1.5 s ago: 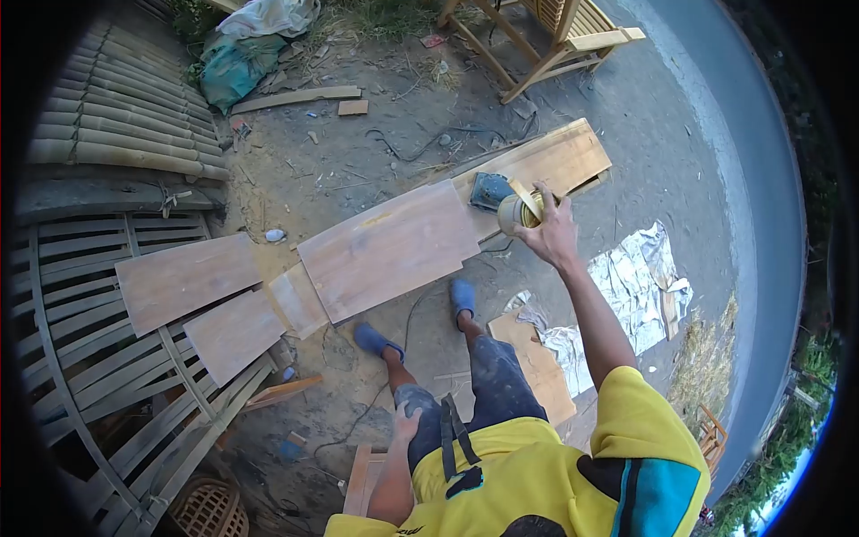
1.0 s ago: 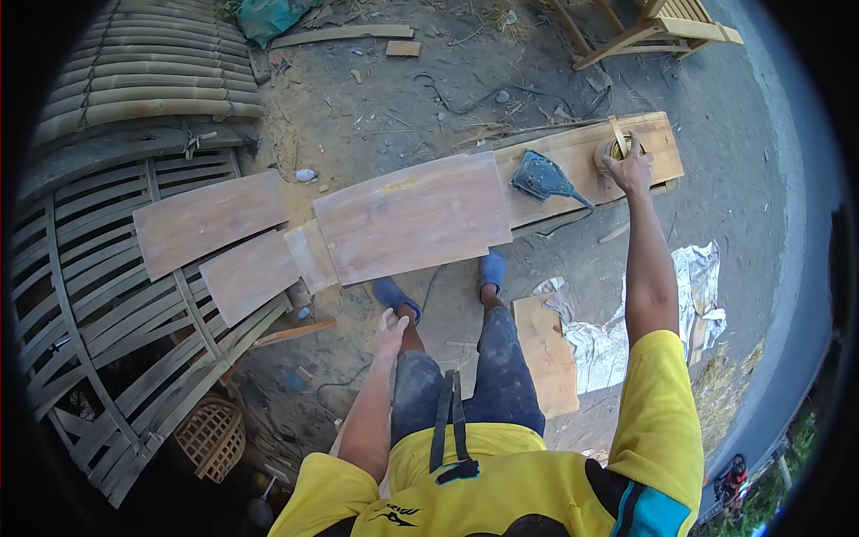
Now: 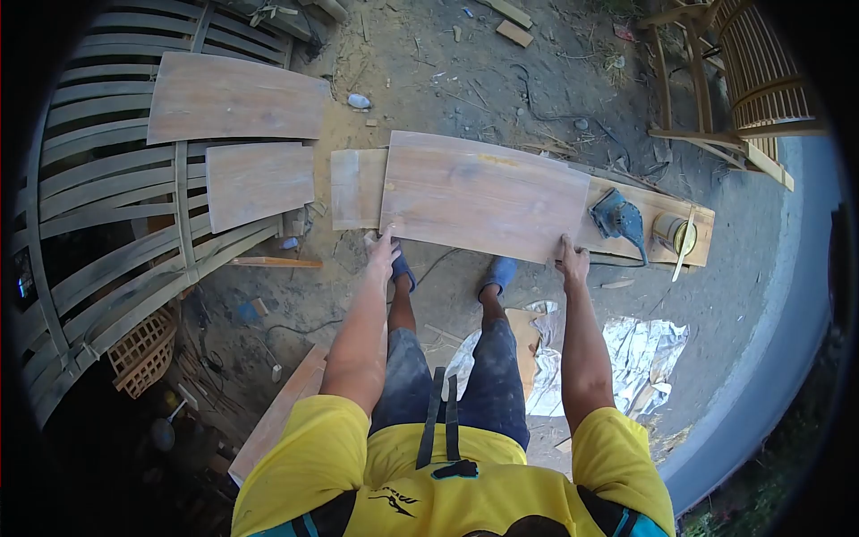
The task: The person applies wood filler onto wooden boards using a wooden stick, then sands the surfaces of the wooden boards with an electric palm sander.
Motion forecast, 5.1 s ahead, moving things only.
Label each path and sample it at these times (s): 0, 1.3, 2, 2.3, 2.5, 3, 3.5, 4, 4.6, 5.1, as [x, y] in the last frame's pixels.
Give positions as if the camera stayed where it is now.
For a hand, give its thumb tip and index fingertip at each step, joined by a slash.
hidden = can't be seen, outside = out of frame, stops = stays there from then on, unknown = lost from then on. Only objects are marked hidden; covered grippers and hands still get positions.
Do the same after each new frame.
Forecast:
large wooden board: [483, 196] [508, 197] [507, 280] [503, 261] [502, 261] [505, 250] [488, 256] [513, 250] [544, 224] [521, 226]
teal electric palm sander: [616, 216] [616, 216] [615, 216] [608, 208] [605, 205] [640, 267] [647, 185] [479, 252] [447, 263] [407, 263]
left hand: [393, 222]/[377, 230] [423, 265]/[406, 235] [439, 335]/[435, 302] [438, 326]/[434, 288] [435, 325]/[433, 289] [429, 315]/[424, 278] [433, 311]/[427, 272] [429, 308]/[430, 277] [420, 295]/[419, 266] [421, 292]/[418, 264]
right hand: [566, 230]/[571, 247] [601, 276]/[582, 268] [614, 256]/[654, 221] [605, 236]/[619, 197] [613, 222]/[628, 189] [662, 346]/[702, 318] [666, 341]/[777, 247] [421, 432]/[419, 388] [412, 438]/[397, 420] [404, 433]/[407, 415]

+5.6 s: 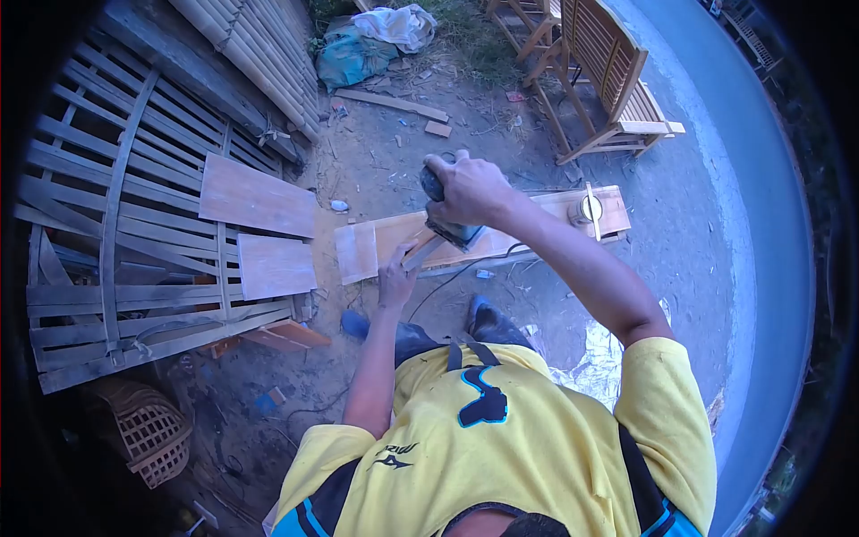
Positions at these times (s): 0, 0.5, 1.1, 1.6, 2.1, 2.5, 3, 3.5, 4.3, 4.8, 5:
large wooden board: [436, 242] [455, 233] [428, 211] [419, 217] [444, 207] [428, 220] [429, 219] [452, 199] [427, 227] [389, 242] [415, 231]
teal electric palm sander: [450, 204] [510, 174] [494, 161] [456, 173] [410, 223] [470, 169] [471, 170] [558, 241] [404, 244] [502, 253] [551, 276]
left hand: [423, 258]/[413, 243] [425, 259]/[422, 240] [407, 240]/[403, 222] [403, 238]/[402, 223] [406, 246]/[405, 233] [409, 243]/[405, 226] [406, 242]/[403, 228] [454, 193]/[454, 171] [362, 268]/[356, 256] [346, 272]/[339, 260] [375, 251]/[366, 240]
right hand: [432, 208]/[433, 163] [499, 170]/[513, 130] [489, 174]/[512, 134] [450, 191]/[458, 139] [406, 251]/[400, 196] [465, 179]/[475, 128] [464, 180]/[472, 131] [563, 238]/[587, 220] [412, 245]/[423, 197] [502, 246]/[520, 224] [552, 271]/[572, 254]

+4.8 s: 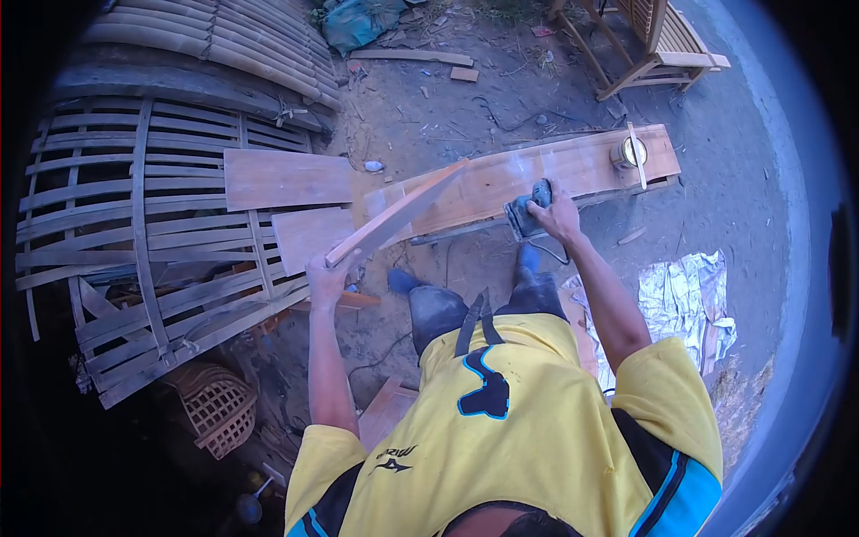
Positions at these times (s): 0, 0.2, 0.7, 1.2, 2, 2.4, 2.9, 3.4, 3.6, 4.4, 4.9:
large wooden board: [400, 215] [423, 202] [506, 181] [474, 189] [471, 206] [492, 189] [476, 192] [482, 193] [474, 198] [459, 212] [479, 208]
teal electric palm sander: [530, 211] [588, 233] [611, 263] [551, 222] [492, 186] [449, 191] [526, 159] [522, 164] [506, 168] [450, 196] [404, 223]
left hand: [358, 252]/[351, 241] [382, 229]/[373, 219] [453, 200]/[446, 191] [408, 216]/[405, 206] [424, 224]/[419, 217] [424, 220]/[416, 212] [422, 220]/[413, 215] [424, 223]/[413, 216] [425, 223]/[414, 215] [411, 234]/[411, 220] [407, 240]/[412, 223]
right hand: [528, 204]/[549, 177] [588, 228]/[611, 208] [613, 258]/[641, 245] [547, 226]/[574, 196] [489, 191]/[507, 161] [442, 208]/[449, 171] [516, 171]/[540, 139] [513, 179]/[531, 141] [497, 182]/[517, 145] [447, 199]/[459, 166] [403, 232]/[405, 198]

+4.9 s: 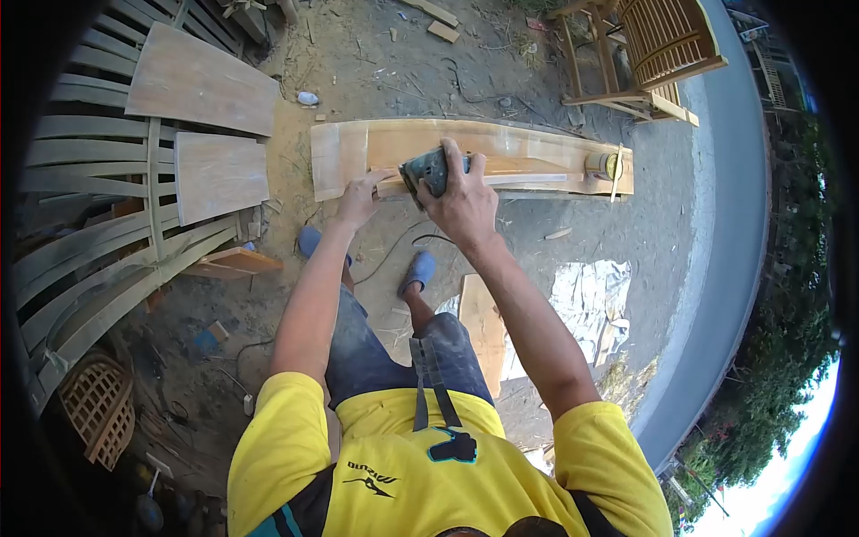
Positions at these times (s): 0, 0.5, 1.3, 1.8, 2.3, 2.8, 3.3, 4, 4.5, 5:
large wooden board: [486, 179] [482, 163] [458, 160] [458, 159] [460, 158] [461, 168] [449, 181] [475, 170] [469, 166] [476, 163]
teal electric palm sander: [429, 175] [422, 165] [502, 153] [506, 153] [513, 158] [504, 158] [486, 164] [388, 163] [555, 159] [429, 164]
left hand: [377, 196]/[389, 176] [381, 176]/[390, 161] [392, 170]/[395, 161] [383, 167]/[387, 155] [377, 169]/[382, 155] [391, 180]/[397, 166] [392, 191]/[390, 175] [385, 194]/[383, 181] [395, 177]/[395, 165] [385, 179]/[388, 171]
right hand: [422, 186]/[446, 141] [416, 178]/[441, 133] [496, 158]/[528, 126] [501, 160]/[537, 132] [506, 181]/[539, 154] [504, 159]/[531, 124] [477, 158]/[499, 122] [380, 195]/[394, 139] [559, 154]/[592, 137] [414, 192]/[432, 138]

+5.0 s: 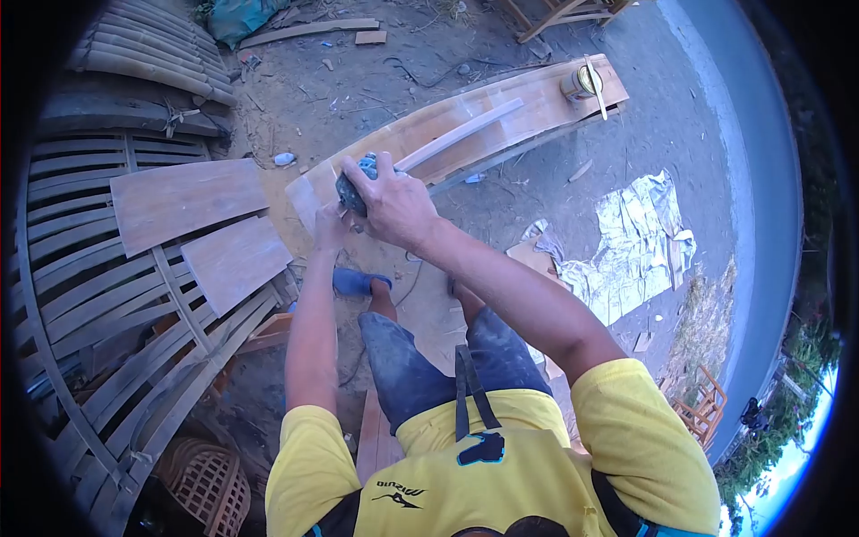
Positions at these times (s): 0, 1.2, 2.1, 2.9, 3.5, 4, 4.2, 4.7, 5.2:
large wooden board: [436, 148] [421, 155] [477, 115] [398, 148] [429, 111] [397, 150] [443, 109] [381, 178] [444, 101]
teal electric palm sander: [357, 185] [516, 91] [612, 310] [612, 176] [305, 222] [340, 167] [307, 198] [351, 141] [335, 181]
left hand: [359, 206]/[359, 197] [355, 202]/[348, 190] [443, 117]/[431, 100] [360, 180]/[344, 166] [361, 184]/[343, 172] [370, 188]/[353, 171] [364, 188]/[350, 177] [366, 180]/[344, 163] [376, 189]/[358, 179]
right hand: [359, 217]/[344, 162] [515, 94]/[533, 57] [615, 308]/[633, 300] [612, 180]/[669, 108] [314, 257]/[279, 141] [337, 186]/[331, 64] [311, 223]/[288, 106] [356, 172]/[345, 52] [335, 217]/[311, 99]

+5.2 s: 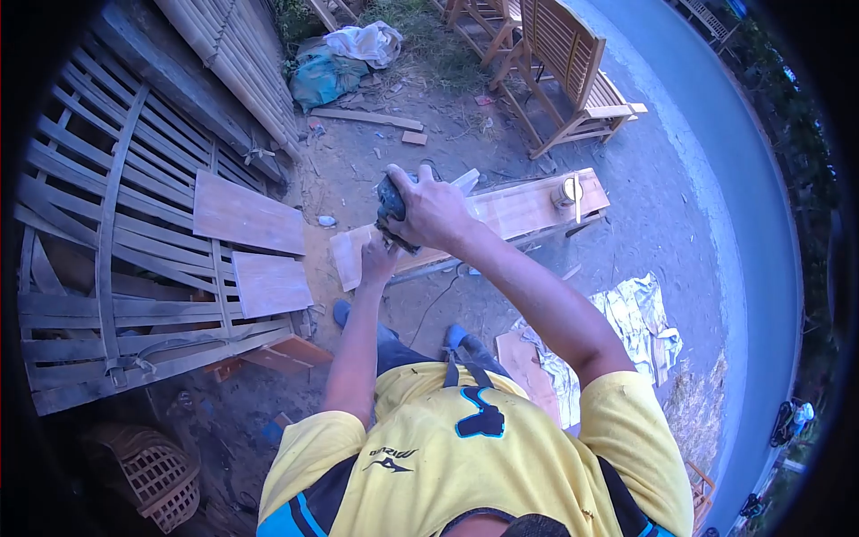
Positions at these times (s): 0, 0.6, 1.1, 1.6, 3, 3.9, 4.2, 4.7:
large wooden board: [454, 192] [467, 225] [452, 203] [419, 217] [440, 190] [423, 213] [433, 201] [449, 193]
teal electric palm sander: [396, 208] [397, 254] [416, 218] [472, 166] [399, 198] [485, 144] [550, 252] [547, 327]
left hand: [405, 237]/[395, 230] [424, 263]/[415, 245] [407, 247]/[401, 233] [393, 236]/[393, 224] [393, 233]/[392, 225] [397, 237]/[390, 225] [404, 217]/[397, 200] [415, 198]/[407, 184]
right hand: [392, 223]/[394, 171] [400, 266]/[397, 216] [417, 241]/[419, 186] [469, 175]/[496, 140] [401, 222]/[400, 166] [484, 140]/[498, 102] [552, 245]/[576, 230] [551, 320]/[571, 312]

